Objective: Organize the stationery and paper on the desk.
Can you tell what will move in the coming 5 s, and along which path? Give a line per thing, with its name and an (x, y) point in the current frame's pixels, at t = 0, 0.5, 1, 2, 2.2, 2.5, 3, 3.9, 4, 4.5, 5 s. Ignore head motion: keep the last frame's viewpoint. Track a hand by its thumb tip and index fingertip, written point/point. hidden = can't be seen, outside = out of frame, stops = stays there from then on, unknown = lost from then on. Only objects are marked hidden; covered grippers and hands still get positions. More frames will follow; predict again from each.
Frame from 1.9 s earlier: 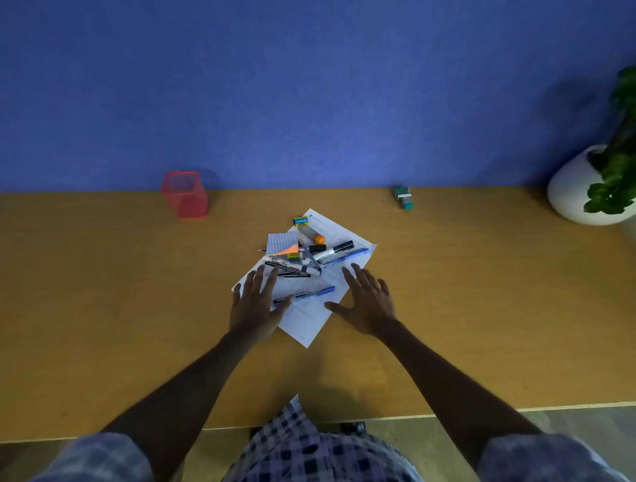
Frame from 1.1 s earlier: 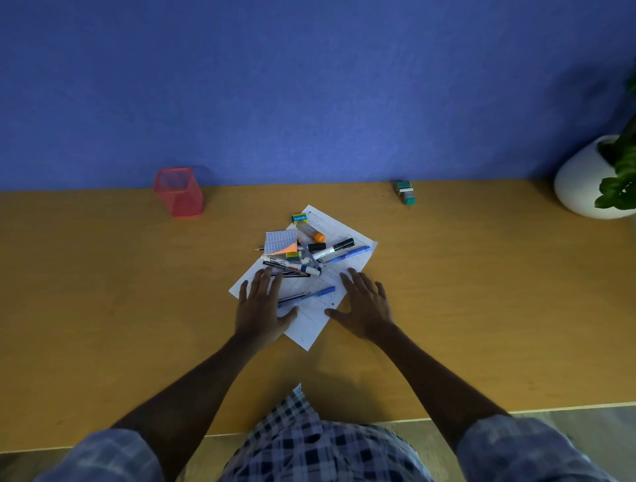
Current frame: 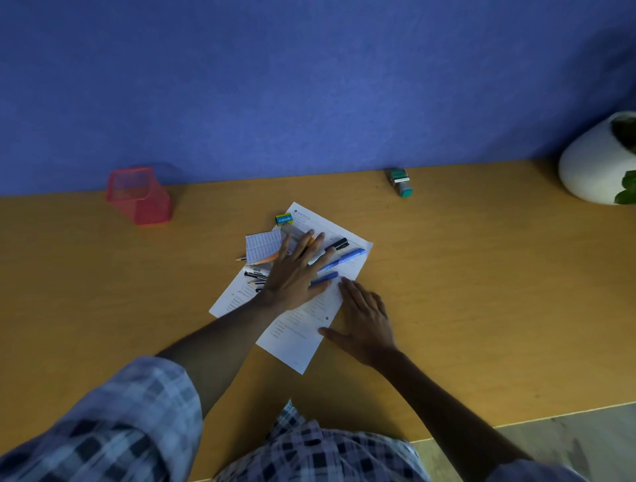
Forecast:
bright blue pen: (343, 258) (339, 250) (321, 254) (321, 254) (321, 254) (321, 254) (327, 251) (306, 218) (304, 219) (275, 230) (235, 248)
slim blue ballpoint pen: (318, 281) (314, 275) (275, 292) (201, 299) (191, 325) (199, 307) (212, 278) hidden hidden hidden (206, 323)
small grid notepad with orange corner: (263, 247) (259, 247) (224, 256) (145, 272) stops
clear tube with orange cap: (297, 234) (292, 234) (259, 237) (181, 246) (179, 245) (184, 248) (184, 248) (184, 248) (184, 248) (184, 248) (183, 242)
white marker with black cap: hidden (254, 263) (221, 273) (144, 289) (145, 288) (155, 283) stops
white marker with black cap: (331, 249) (329, 245) (295, 246) (217, 249) (224, 244) (207, 263) (207, 263) (207, 263) (207, 263) (207, 263) (209, 245)
white marker with dark blue band: hidden (253, 272) (219, 284) (141, 312) (144, 311) (155, 307) (155, 307) (155, 307) (155, 307) (155, 307) (151, 311)
bunch of black striped pencils: (257, 281) (253, 282) (223, 291) (141, 321) (142, 320) (151, 315) stops
left hand: (330, 281)/(329, 248) (324, 272)/(325, 245) (287, 269)/(289, 248) (215, 276)/(211, 250) (228, 287)/(222, 243) (269, 268)/(260, 236) (320, 259)/(321, 227) (293, 232)/(288, 227) (289, 233)/(282, 228) (260, 243)/(255, 245) (222, 264)/(219, 266)

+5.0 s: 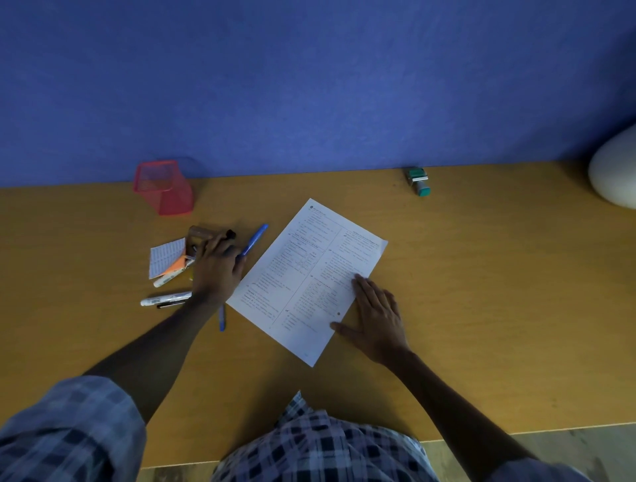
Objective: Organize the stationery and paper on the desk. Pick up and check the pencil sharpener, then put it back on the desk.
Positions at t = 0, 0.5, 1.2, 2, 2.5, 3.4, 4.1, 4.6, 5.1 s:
bright blue pen: (252, 241) (236, 250) (231, 257) stops
slim blue ballpoint pen: (223, 312) (211, 325) (209, 315) (206, 303) stops
white marker with black cap: (175, 273) (173, 274) (184, 264) stops
white marker with black cap: (229, 237) (217, 243) (209, 261) stops
thin black and silver pen: hidden (188, 347) (190, 341) (191, 334) stops
left hand: (239, 257)/(236, 259) (227, 267)/(222, 265) (229, 284)/(229, 265) (260, 306)/(266, 287) (249, 307)/(260, 281) (279, 316)/(277, 289) (283, 296)/(274, 270) (281, 277)/(270, 253) (280, 278)/(270, 253)
right hand: (330, 323)/(355, 278) (332, 323)/(356, 278) (333, 324)/(357, 278) (345, 314)/(359, 273) (350, 310)/(359, 269) (364, 293)/(362, 260) (366, 269)/(376, 244) (397, 219)/(414, 198) (417, 194)/(433, 183)

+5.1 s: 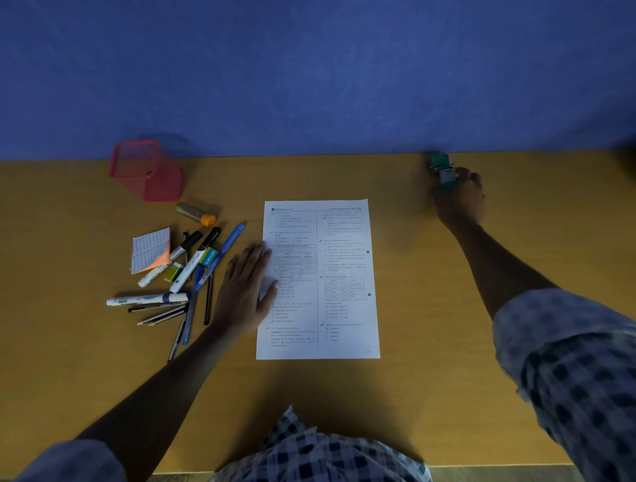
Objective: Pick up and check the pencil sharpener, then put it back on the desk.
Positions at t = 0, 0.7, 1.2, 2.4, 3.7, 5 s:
teal and grey stamp: (443, 169) (450, 171) (472, 176) (525, 201) (370, 322) (350, 350)
right hand: (438, 187)/(458, 174) (466, 176)/(458, 175) (482, 181)/(473, 183) (500, 198)/(477, 192) (373, 313)/(380, 312) (352, 344)/(355, 350)

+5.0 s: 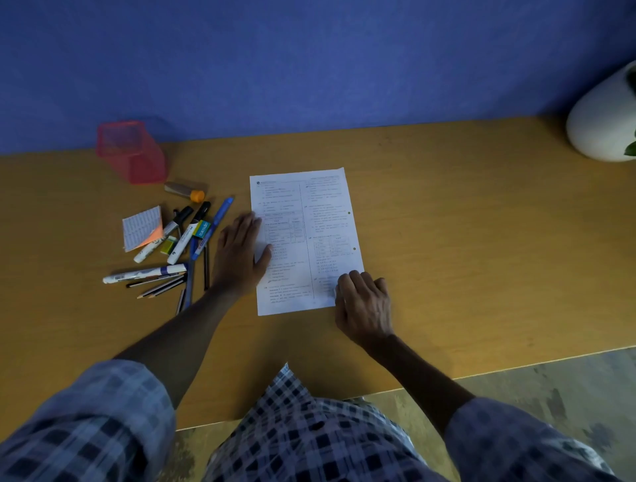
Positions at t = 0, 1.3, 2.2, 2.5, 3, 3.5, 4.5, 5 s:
teal and grey stamp: (343, 289) (395, 236) (493, 166) (477, 160) (440, 141) (420, 141) (405, 140) (403, 141)
right hand: (344, 287)/(347, 291) (414, 234)/(400, 232) (476, 169)/(467, 157) (474, 155)/(460, 151) (462, 151)/(447, 145) (417, 152)/(425, 141) (402, 151)/(415, 141) (394, 177)/(410, 162)

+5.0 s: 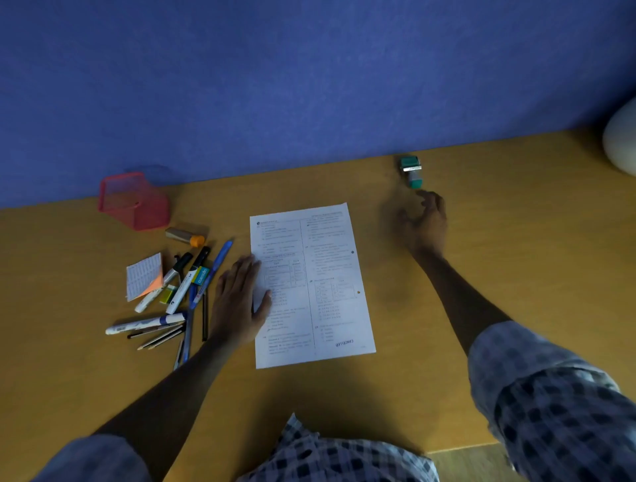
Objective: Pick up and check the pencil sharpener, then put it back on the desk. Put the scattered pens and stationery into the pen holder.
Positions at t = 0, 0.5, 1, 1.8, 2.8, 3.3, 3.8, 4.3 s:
bright blue pen: (214, 269) (214, 269) (214, 269) (214, 269) (202, 232) (111, 171) (111, 192) (111, 192)
white marker with black cap: (164, 282) (164, 282) (164, 282) (183, 263) (142, 220) (58, 167) (119, 210) (119, 210)
left hand: (270, 291)/(258, 262) (268, 292)/(256, 262) (266, 294)/(249, 261) (179, 274)/(181, 260) (142, 221)/(146, 215) (48, 150)/(36, 143) (95, 184)/(82, 169) (148, 268)/(130, 253)
right hand: (401, 212)/(419, 194) (354, 298)/(359, 262) (348, 294)/(360, 255) (232, 272)/(238, 250) (200, 220)/(207, 202) (123, 163)/(125, 139) (128, 181)/(138, 164) (189, 236)/(199, 229)

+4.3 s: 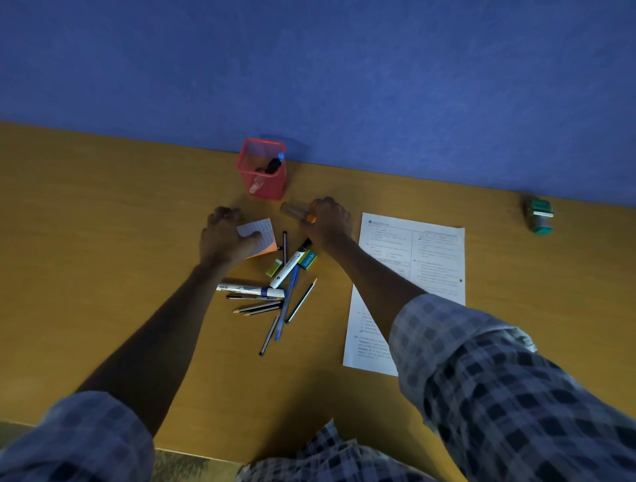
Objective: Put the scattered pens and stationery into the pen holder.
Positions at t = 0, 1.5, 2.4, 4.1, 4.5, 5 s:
small grid notepad with orange corner: (257, 238) (258, 149) hidden (250, 157) stops
clear tube with orange cap: (299, 213) (284, 141) (267, 147) hidden hidden hidden
white marker with black cap: (290, 263) (290, 263) (290, 263) (296, 250) (299, 175) (268, 127)
black striped pencil: (234, 258) (234, 258) (234, 258) (268, 217) (238, 152) (230, 118)
left hand: (256, 236)/(241, 216) (245, 137)/(253, 132) (259, 153)/(252, 147) (263, 222)/(268, 208) (235, 140)/(233, 122) (229, 109)/(225, 104)
right hand: (303, 217)/(311, 212) (287, 142)/(291, 132) (274, 142)/(279, 144) (310, 225)/(313, 219) (316, 155)/(325, 143) (277, 114)/(288, 106)

